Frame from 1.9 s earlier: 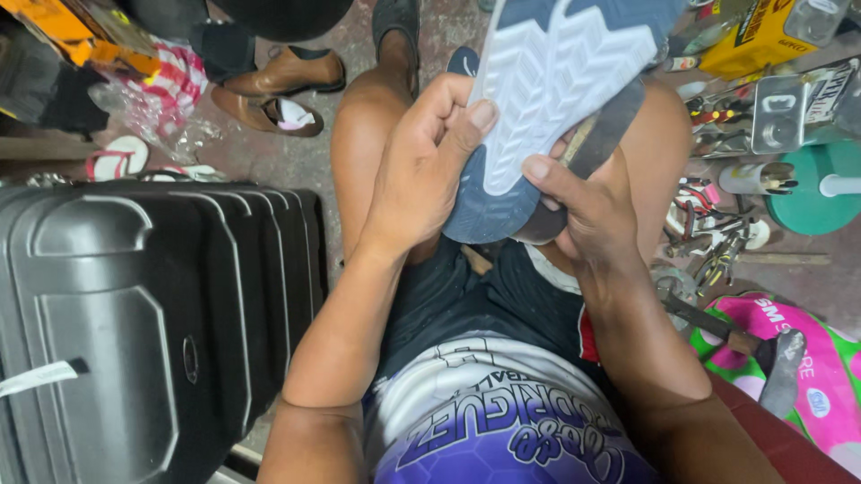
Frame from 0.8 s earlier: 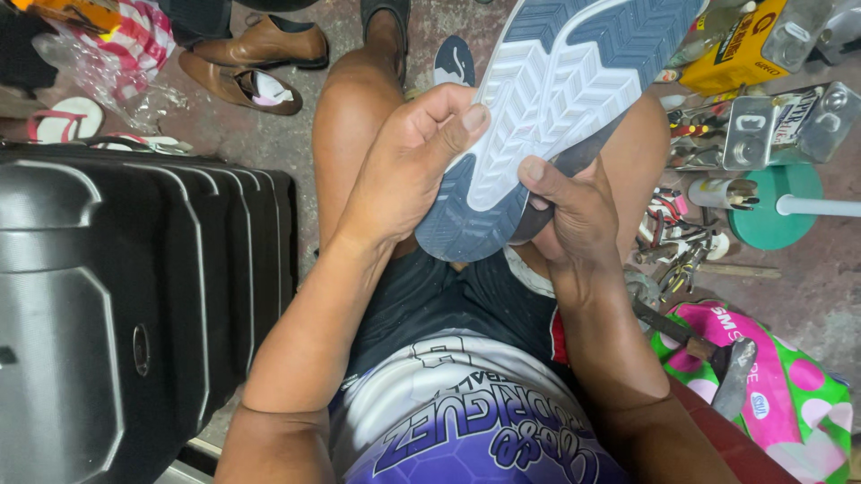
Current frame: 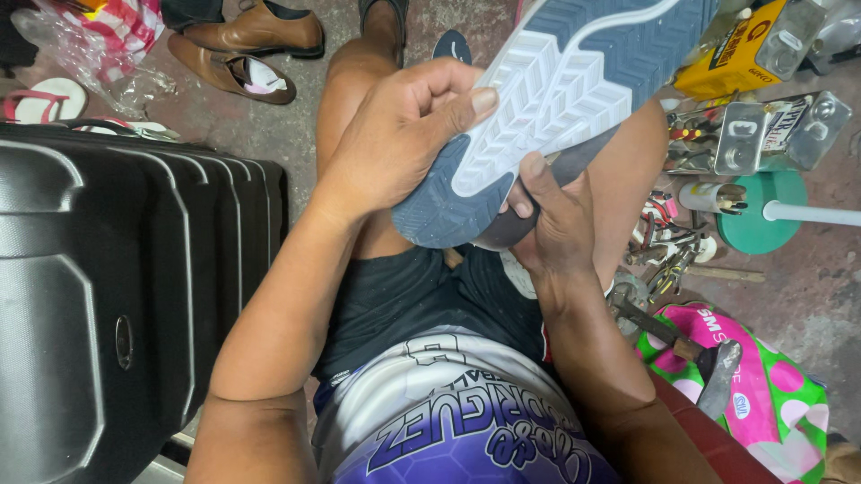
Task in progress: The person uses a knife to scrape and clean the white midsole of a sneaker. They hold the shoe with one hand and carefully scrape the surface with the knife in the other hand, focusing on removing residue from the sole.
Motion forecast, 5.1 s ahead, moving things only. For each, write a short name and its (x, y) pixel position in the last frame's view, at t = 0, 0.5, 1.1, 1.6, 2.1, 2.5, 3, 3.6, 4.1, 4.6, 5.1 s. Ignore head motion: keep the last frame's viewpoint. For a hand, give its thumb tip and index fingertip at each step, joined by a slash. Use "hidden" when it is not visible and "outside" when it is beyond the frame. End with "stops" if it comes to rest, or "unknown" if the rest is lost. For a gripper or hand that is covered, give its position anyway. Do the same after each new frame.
white sneaker with blue-grey sole: (552, 100) (560, 100) (547, 100) (541, 100) (536, 105) (540, 108) (528, 107) (530, 104) (532, 110) (543, 65) (553, 84)
dark curved-blade knife: (549, 177) (548, 182) (541, 180) (544, 180) (544, 179) (552, 181) (551, 178) (550, 178) (553, 187) (687, 256) (625, 204)
left hand: (493, 103)/(498, 104) (516, 161)/(502, 102) (489, 160)/(470, 137) (470, 155)/(457, 138) (500, 168)/(468, 139) (467, 165)/(474, 118) (472, 171)/(469, 150) (469, 169)/(456, 147) (456, 159)/(446, 153) (485, 114)/(477, 107) (480, 136)/(472, 128)
right hand: (531, 160)/(525, 122) (538, 156)/(532, 134) (521, 152)/(518, 139) (525, 153)/(523, 131) (521, 158)/(523, 158) (526, 159)/(522, 138) (521, 158)/(520, 144) (516, 162)/(528, 162) (513, 165)/(519, 157) (806, 256)/(717, 227) (731, 196)/(657, 180)

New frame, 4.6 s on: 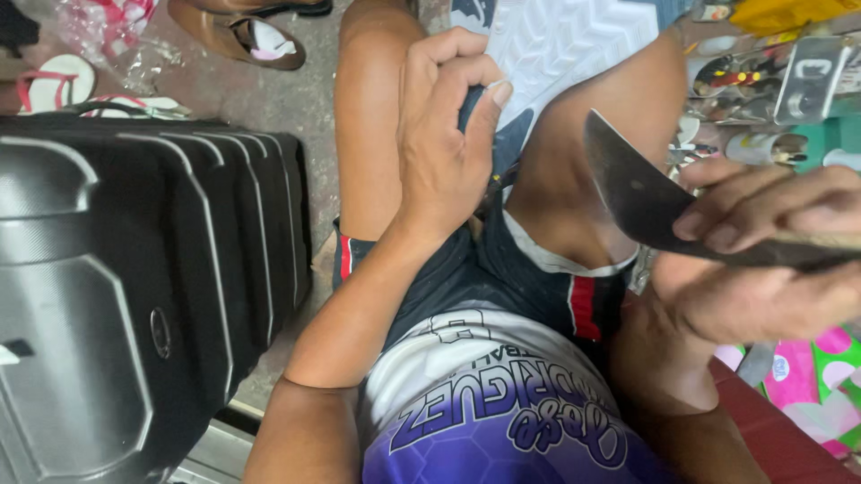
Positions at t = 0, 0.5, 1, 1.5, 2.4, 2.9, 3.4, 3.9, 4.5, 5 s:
white sneaker with blue-grey sole: (572, 27) (583, 48) (588, 36) (600, 44) (590, 59) (595, 62) (594, 53) (600, 48) (601, 54) (599, 57)
dark curved-blade knife: (733, 245) (664, 188) (650, 197) (646, 159) (636, 172) (638, 171) (650, 170) (659, 180) (671, 211) (641, 188)
left hand: (504, 87)/(495, 80) (498, 112)/(489, 103) (496, 110)/(485, 92) (497, 108)/(487, 99) (497, 118)/(488, 116) (496, 118)/(485, 114) (524, 115)/(495, 106) (512, 114)/(504, 33) (505, 121)/(495, 109) (503, 120)/(488, 113)
right hand: outside/(771, 212) (797, 181)/(703, 159) (728, 196)/(654, 173) (674, 127)/(621, 148) (664, 136)/(610, 164) (663, 123)/(608, 164) (687, 138)/(621, 180) (695, 145)/(626, 173) (727, 200)/(660, 182) (664, 165)/(612, 172)

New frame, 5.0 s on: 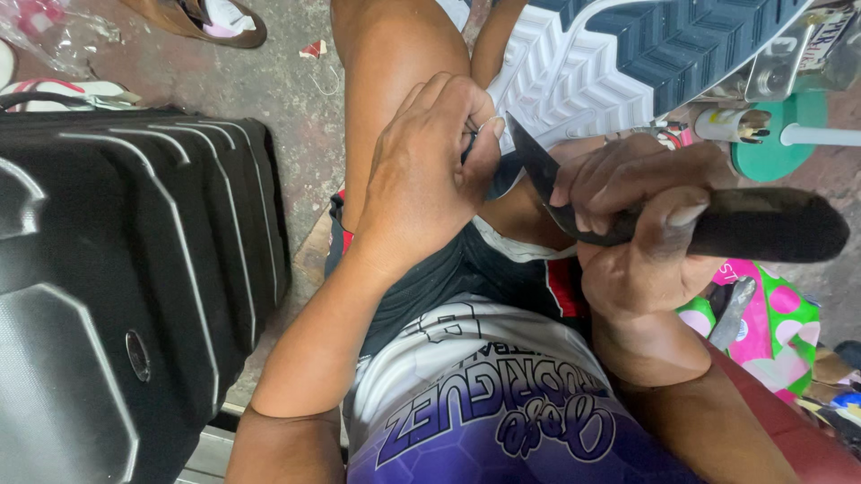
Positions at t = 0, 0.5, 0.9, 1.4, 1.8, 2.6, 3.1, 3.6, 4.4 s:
white sneaker with blue-grey sole: (603, 60) (602, 68) (600, 56) outside outside (550, 15) (538, 18) (528, 90) (488, 254)
dark curved-blade knife: (662, 223) (662, 199) (684, 270) (776, 192) (728, 170) (616, 165) (588, 177) (740, 231) (626, 295)
left hand: (497, 129)/(480, 123) (492, 135)/(478, 125) (494, 125)/(480, 117) (628, 109)/(600, 102) (563, 61)/outside outside outside (511, 70)/(519, 51) (445, 266)/(458, 296)
right hand: (695, 209)/(624, 198) (704, 178)/(631, 188) (658, 273)/(686, 248) (651, 169)/(745, 69) (659, 191)/(654, 96) (567, 190)/(564, 87) (538, 201)/(530, 95) outside/(842, 207) (746, 259)/(696, 240)

